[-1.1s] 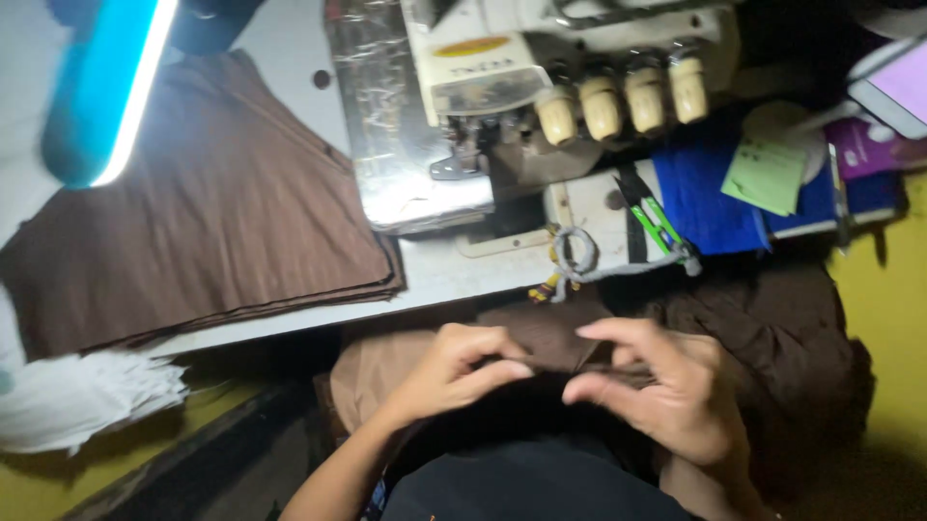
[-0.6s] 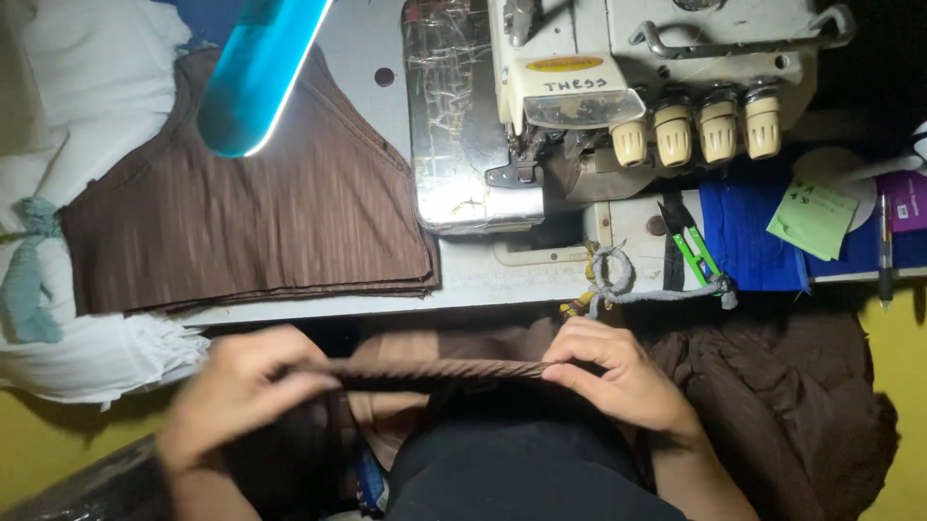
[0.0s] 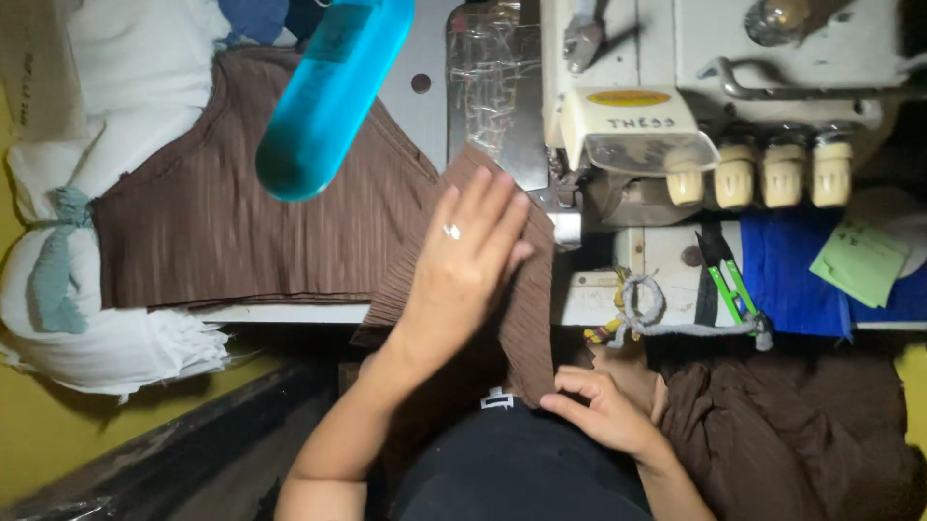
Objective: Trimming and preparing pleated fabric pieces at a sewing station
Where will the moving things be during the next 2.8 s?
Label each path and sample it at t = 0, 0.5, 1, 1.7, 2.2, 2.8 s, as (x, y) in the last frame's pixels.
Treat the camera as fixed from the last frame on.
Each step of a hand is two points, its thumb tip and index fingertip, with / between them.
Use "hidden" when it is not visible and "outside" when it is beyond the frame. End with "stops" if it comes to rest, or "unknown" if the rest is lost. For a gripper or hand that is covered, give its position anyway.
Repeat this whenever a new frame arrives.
brown pleated fabric piece: (485, 282) (503, 267) (508, 241) (494, 192) (497, 169) (474, 187)
left hand: (531, 239)/(526, 196) (545, 227)/(551, 171) (544, 180)/(546, 122) (534, 26)/(526, 31) outside/(462, 13) (508, 293)/(536, 271)
right hand: (542, 397)/(552, 407) (550, 392)/(550, 399) (548, 388)/(562, 402) (571, 293)/(567, 311) (560, 299)/(544, 294) (576, 355)/(563, 333)

